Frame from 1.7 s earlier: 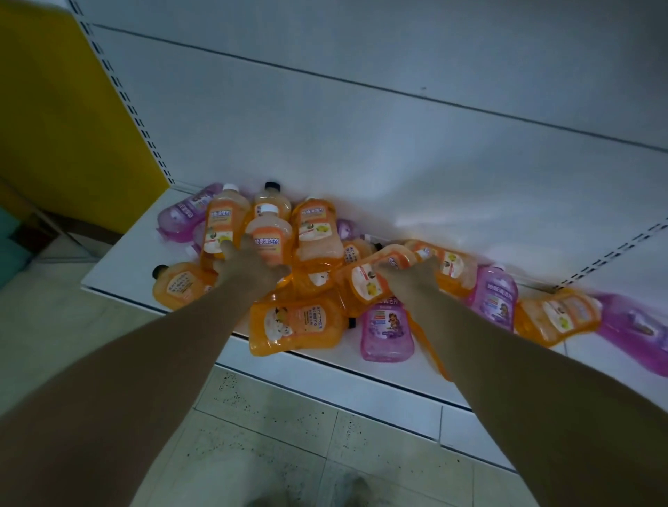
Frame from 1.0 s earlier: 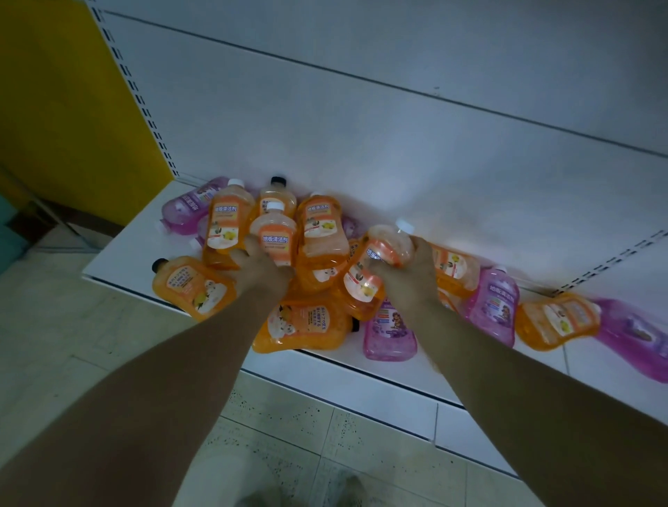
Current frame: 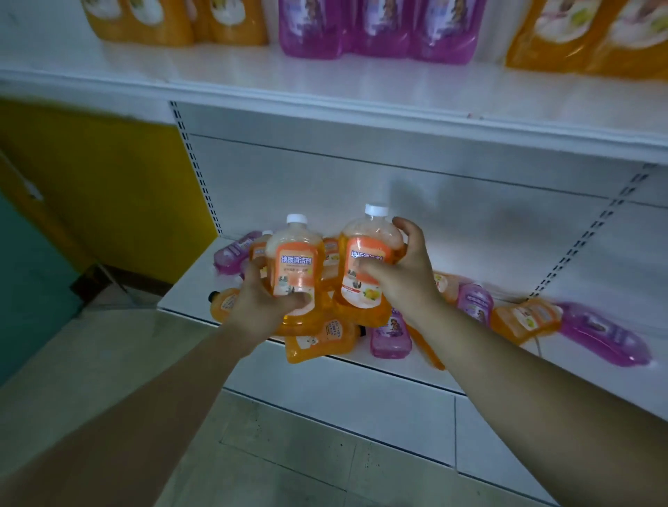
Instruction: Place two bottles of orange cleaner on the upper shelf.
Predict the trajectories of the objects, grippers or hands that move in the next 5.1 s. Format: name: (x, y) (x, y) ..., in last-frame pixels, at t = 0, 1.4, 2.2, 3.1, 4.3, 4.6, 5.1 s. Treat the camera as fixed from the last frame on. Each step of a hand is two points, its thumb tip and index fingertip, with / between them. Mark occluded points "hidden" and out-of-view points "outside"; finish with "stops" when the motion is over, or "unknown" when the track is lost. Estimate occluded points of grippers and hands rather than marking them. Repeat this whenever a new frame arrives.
orange cleaner bottle with white cap: (295, 274) outside outside outside outside outside outside
orange cleaner bottle with white cap: (368, 266) outside outside outside outside outside outside
left hand: (310, 291)/(275, 255) outside (309, 4)/outside (560, 34)/outside (530, 27)/outside (538, 31)/outside outside

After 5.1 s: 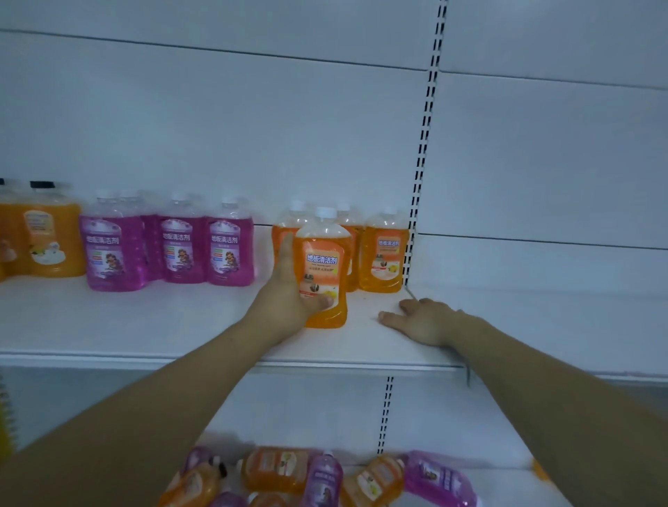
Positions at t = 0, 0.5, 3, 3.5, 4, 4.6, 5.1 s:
orange cleaner bottle with white cap: (323, 270) (339, 261) (343, 256) stops
orange cleaner bottle with white cap: (374, 482) (374, 482) (374, 482) (374, 485) outside outside outside
left hand: (336, 299)/(298, 230) (353, 290)/(336, 226) outside unknown
right hand: (370, 310)/(400, 305) (377, 316)/(398, 306) (341, 501)/(352, 464) outside/(356, 485) outside outside outside

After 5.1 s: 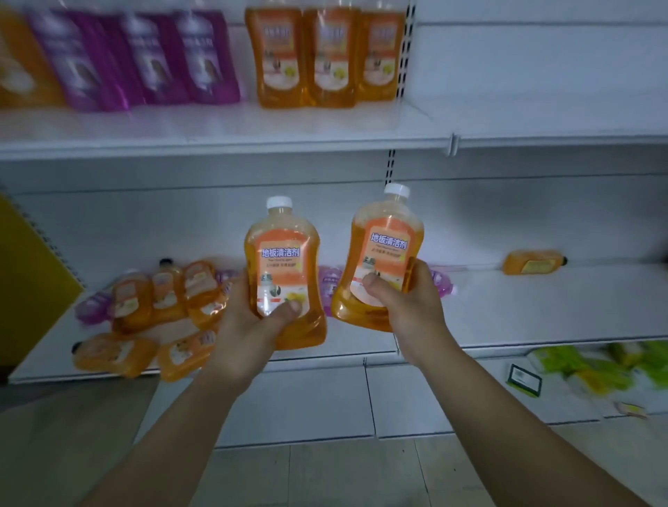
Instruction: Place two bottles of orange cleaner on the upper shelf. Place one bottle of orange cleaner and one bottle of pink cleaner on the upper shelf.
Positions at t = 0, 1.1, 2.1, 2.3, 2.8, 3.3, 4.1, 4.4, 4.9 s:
orange cleaner bottle with white cap: (284, 274) (333, 58) (286, 58) (268, 58) (273, 57) stops
orange cleaner bottle with white cap: (381, 261) (405, 63) (387, 50) (387, 58) stops
left hand: (300, 297)/(279, 265) (345, 82)/(311, 44) (299, 88)/(276, 52) (280, 90)/(259, 55) (284, 87)/(257, 55) (279, 120)/(266, 88) (361, 312)/(334, 287) (331, 344)/(299, 323) (211, 362)/(200, 338)
right hand: (361, 274)/(384, 257) (400, 63)/(424, 31) (360, 84)/(374, 72) (326, 119)/(345, 114) (329, 120)/(349, 115) (336, 110)/(354, 101) (437, 261)/(433, 226) (409, 276)/(411, 252) (289, 307)/(301, 300)

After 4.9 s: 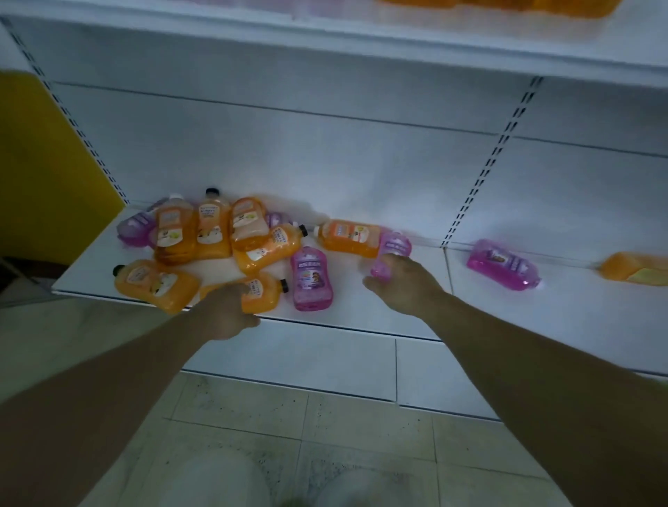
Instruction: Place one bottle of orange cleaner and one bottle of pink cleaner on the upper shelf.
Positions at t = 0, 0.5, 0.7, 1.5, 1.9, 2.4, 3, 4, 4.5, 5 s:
orange cleaner bottle with black cap: (248, 295) (249, 294) (256, 298) (255, 280) (279, 186) outside outside outside outside outside
pink cleaner bottle: (310, 278) (310, 275) (321, 289) (357, 269) (451, 163) outside outside outside stops
left hand: (261, 321)/(249, 289) (256, 310)/(233, 280) (269, 313)/(240, 285) (259, 288)/(248, 263) (287, 203)/(254, 153) outside outside outside outside outside
right hand: (363, 278)/(374, 270) (295, 284)/(327, 271) (304, 304)/(331, 292) (336, 305)/(365, 257) (408, 190)/(460, 127) outside outside outside outside outside

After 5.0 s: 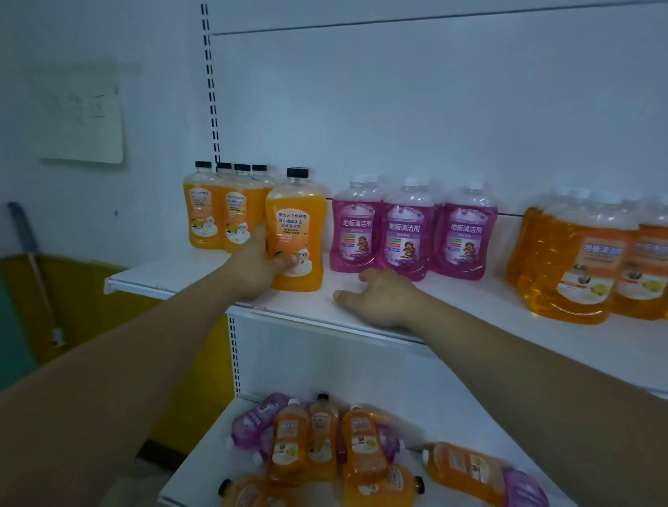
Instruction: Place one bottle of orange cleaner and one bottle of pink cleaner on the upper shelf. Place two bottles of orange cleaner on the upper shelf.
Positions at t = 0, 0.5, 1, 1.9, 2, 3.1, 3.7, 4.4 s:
orange cleaner bottle with black cap: (295, 231) (277, 226) (279, 220) (286, 217) stops
left hand: (299, 249)/(283, 219) (277, 242)/(261, 181) (281, 250)/(265, 187) (305, 237)/(297, 184) (306, 236)/(299, 183) (372, 242)/(352, 214) (362, 265)/(346, 239) (218, 470)/(234, 437)
right hand: (331, 292)/(361, 273) (292, 291)/(325, 276) (292, 290)/(326, 276) (293, 290)/(325, 276) (294, 290)/(326, 276) (403, 299)/(433, 291) (403, 299)/(431, 295) (288, 393)/(311, 354)

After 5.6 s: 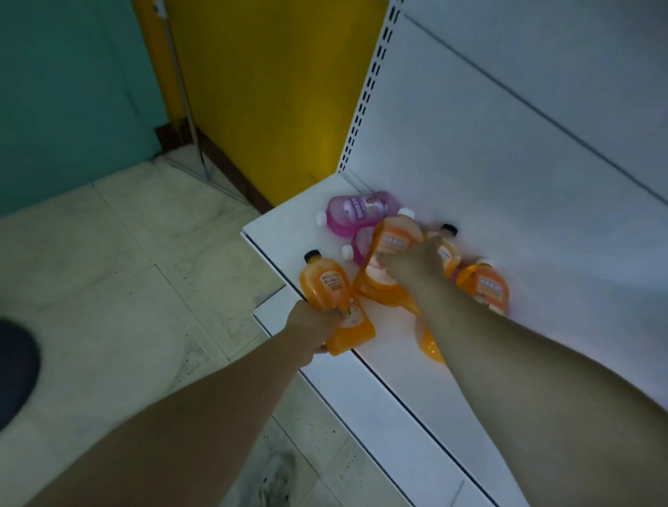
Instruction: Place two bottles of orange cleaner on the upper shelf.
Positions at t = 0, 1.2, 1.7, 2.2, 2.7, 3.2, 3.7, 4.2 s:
orange cleaner bottle with black cap: (335, 303) (313, 290) hidden hidden hidden hidden hidden hidden
orange cleaner bottle with white cap: (390, 258) (438, 321) hidden hidden hidden hidden hidden hidden
left hand: (347, 309)/(326, 307) (325, 298)/(328, 256) unknown
right hand: (381, 254)/(428, 241) (379, 322)/(469, 292) unknown

